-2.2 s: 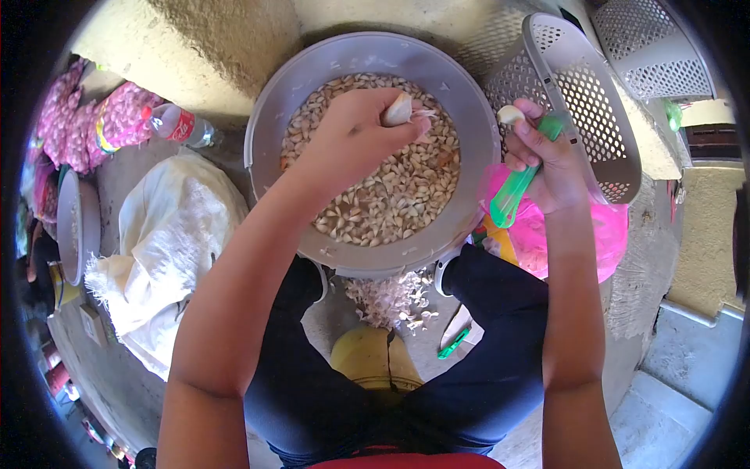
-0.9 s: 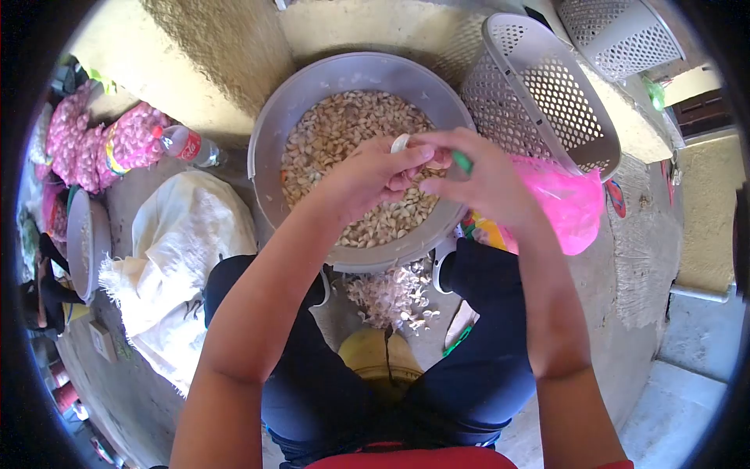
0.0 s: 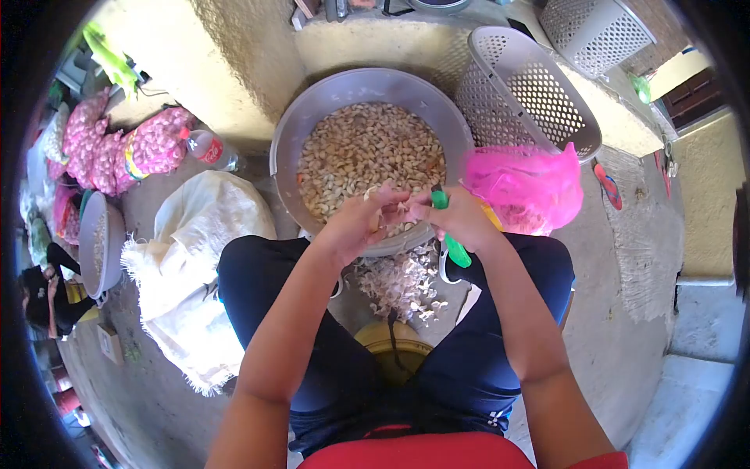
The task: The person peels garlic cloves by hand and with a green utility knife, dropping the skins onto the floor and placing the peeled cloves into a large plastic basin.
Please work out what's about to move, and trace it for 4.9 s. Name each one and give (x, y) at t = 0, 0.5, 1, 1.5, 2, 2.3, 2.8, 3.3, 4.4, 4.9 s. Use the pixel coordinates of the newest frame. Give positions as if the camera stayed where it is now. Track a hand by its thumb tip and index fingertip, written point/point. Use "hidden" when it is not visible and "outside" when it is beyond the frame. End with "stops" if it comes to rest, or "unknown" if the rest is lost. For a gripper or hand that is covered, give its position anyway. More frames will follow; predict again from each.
green utility knife: (449, 229) (434, 278) (437, 296) (440, 314) (442, 332) (434, 326) (415, 313) (399, 297) (411, 286) (427, 295)
white garlic clove: (371, 192) (365, 250) (355, 264) (344, 279) (331, 296) (377, 306) (388, 310) (379, 290) (383, 278) (395, 275)
left hand: (385, 186)/(405, 202) (380, 243)/(394, 255) (357, 252)/(370, 272) (362, 285)/(380, 293) (346, 300)/(337, 287) (375, 318)/(379, 296) (381, 313)/(393, 303) (368, 288)/(382, 285) (369, 265)/(381, 275) (384, 277)/(387, 276)
right hand: (412, 212)/(414, 211) (403, 254)/(409, 256) (392, 286)/(399, 283) (397, 273)/(399, 267) (405, 299)/(407, 299) (406, 320)/(406, 304) (391, 336)/(406, 311) (378, 314)/(394, 295) (385, 293)/(396, 277) (401, 282)/(403, 265)

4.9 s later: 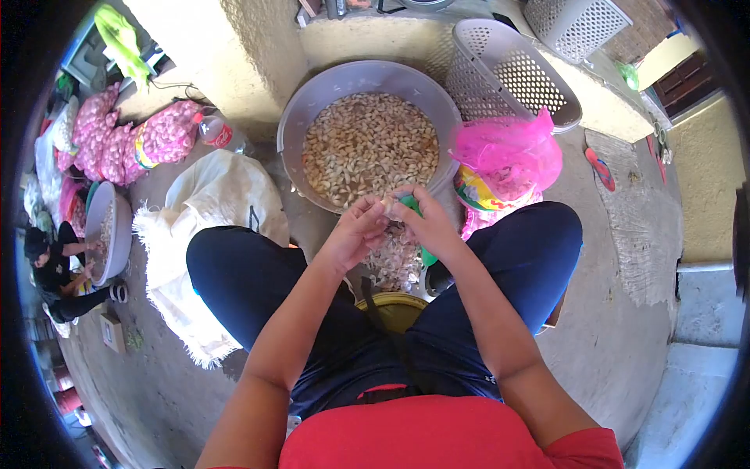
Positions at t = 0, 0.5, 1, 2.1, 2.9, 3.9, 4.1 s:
green utility knife: (417, 223) (409, 210) (411, 210) (404, 213) (415, 213) (420, 238) (420, 239)
right hand: (393, 208)/(396, 198) (391, 214)/(406, 206) (392, 211)/(409, 208) (385, 215)/(402, 213) (394, 209)/(398, 194) (399, 201)/(401, 201) (397, 203)/(398, 203)

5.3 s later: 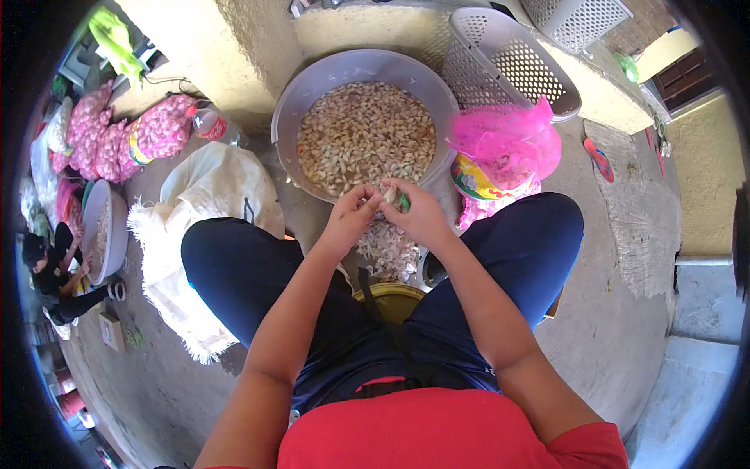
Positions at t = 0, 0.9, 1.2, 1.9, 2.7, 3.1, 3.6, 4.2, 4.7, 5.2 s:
green utility knife: (404, 203) (418, 234) (419, 236) (418, 240) (421, 227) (409, 198) (454, 191) (391, 198) (391, 202) (396, 185)
left hand: (379, 196)/(379, 199) (375, 191)/(376, 191) (383, 200)/(380, 197) (374, 191)/(375, 192) (361, 182)/(363, 187) (352, 178)/(356, 185) (369, 190)/(370, 196) (368, 199)/(370, 202) (355, 188)/(358, 179) (356, 186)/(356, 178)
right hand: (382, 208)/(386, 185) (400, 193)/(391, 184) (393, 198)/(388, 191) (385, 206)/(383, 202) (391, 198)/(391, 187) (395, 202)/(400, 192) (430, 149)/(431, 142) (381, 203)/(379, 194) (383, 211)/(388, 202) (375, 188)/(379, 180)

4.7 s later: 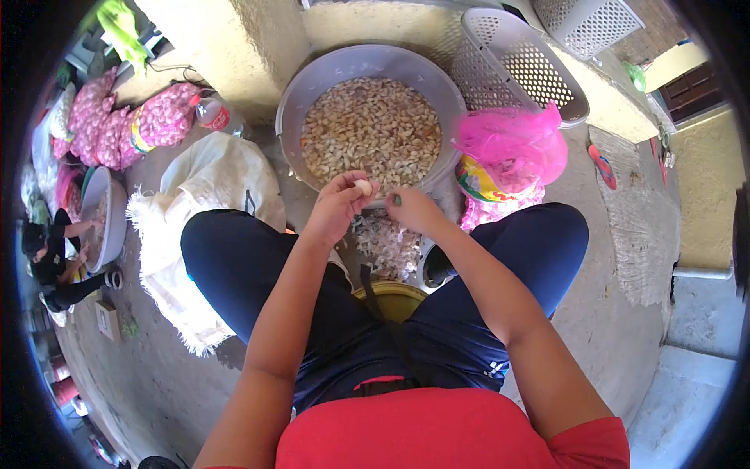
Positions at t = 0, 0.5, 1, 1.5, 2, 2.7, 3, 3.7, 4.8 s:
green utility knife: (396, 200) (403, 184) (401, 186) (422, 222) (399, 264) (415, 232) (421, 238) (416, 247) (419, 241)
yellowish garlic clove: (363, 188) (368, 180) (376, 183) (375, 176) (374, 189) (386, 229) (394, 234) stops
left hand: (360, 185)/(364, 176) (363, 184)/(362, 175) (371, 186)/(369, 179) (365, 179)/(368, 175) (368, 192)/(362, 190) (385, 236)/(372, 227) (394, 244)/(378, 237) (386, 239)/(380, 238) (378, 235)/(391, 225)
right hand: (387, 209)/(393, 201) (382, 186)/(385, 179) (388, 188)/(396, 185) (393, 183)/(395, 190) (388, 271)/(400, 264) (394, 240)/(405, 229) (400, 244)/(414, 239) (398, 251)/(417, 246) (397, 249)/(409, 236)

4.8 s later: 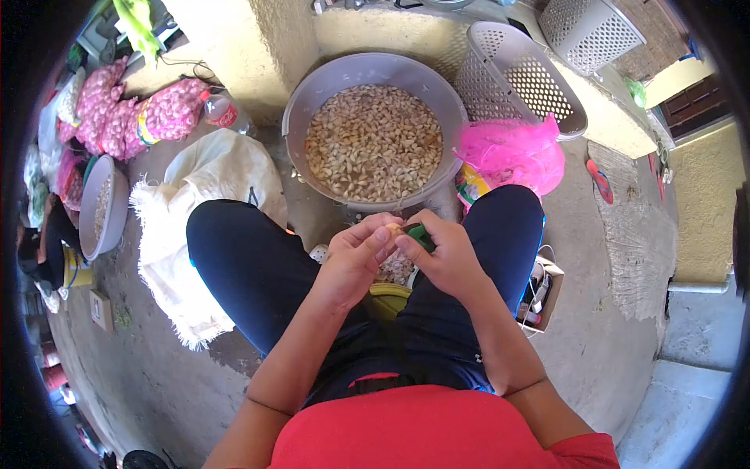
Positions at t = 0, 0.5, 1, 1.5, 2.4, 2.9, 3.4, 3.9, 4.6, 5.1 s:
green utility knife: (420, 237) (420, 239) (410, 249) (423, 239) (426, 252) (418, 238) (424, 244) (435, 240) (420, 230) (418, 225)
yellowish garlic clove: (394, 230) (397, 234) (394, 222) (376, 214) (381, 223) (380, 227) (380, 232) (377, 231) (366, 227) (370, 226)
left hand: (381, 229)/(394, 221) (385, 233)/(399, 226) (384, 222)/(397, 216) (361, 209)/(378, 204) (379, 231)/(374, 208) (379, 234)/(376, 218) (375, 234)/(382, 214) (372, 233)/(379, 216) (361, 230)/(366, 217) (365, 230)/(370, 220)
right hand: (398, 242)/(410, 232) (401, 247)/(409, 235) (389, 253)/(407, 244) (404, 239)/(414, 242) (398, 232)/(393, 225) (398, 237)/(404, 226) (402, 226)/(403, 228) (416, 221)/(419, 221) (413, 237)/(421, 226) (409, 231)/(412, 212)

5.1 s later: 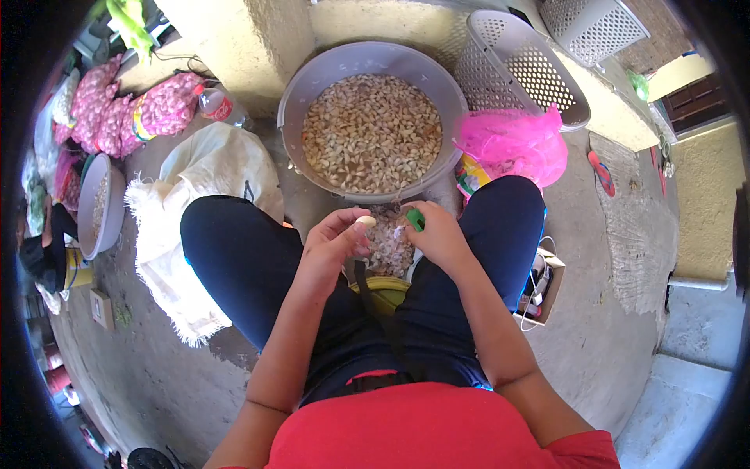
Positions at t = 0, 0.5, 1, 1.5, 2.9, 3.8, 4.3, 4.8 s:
green utility knife: (416, 219) (419, 251) (524, 130) (441, 200) (426, 150) (428, 119) (433, 110) (423, 125)
yellowish garlic clove: (366, 222) (378, 232) hidden hidden hidden hidden hidden hidden
left hand: (361, 226)/(366, 215) (380, 241)/(379, 224) (371, 235)/(376, 227) (378, 237)/(380, 229) (380, 178)/(352, 149) (375, 117)/(373, 109) (379, 129)/(377, 120) (370, 114)/(372, 112)
right hand: (407, 225)/(411, 205) (382, 232)/(379, 228) (532, 92)/(525, 85) (419, 175)/(421, 183) (403, 122)/(413, 135) (430, 120)/(426, 116) (436, 112)/(429, 108) (419, 129)/(420, 127)

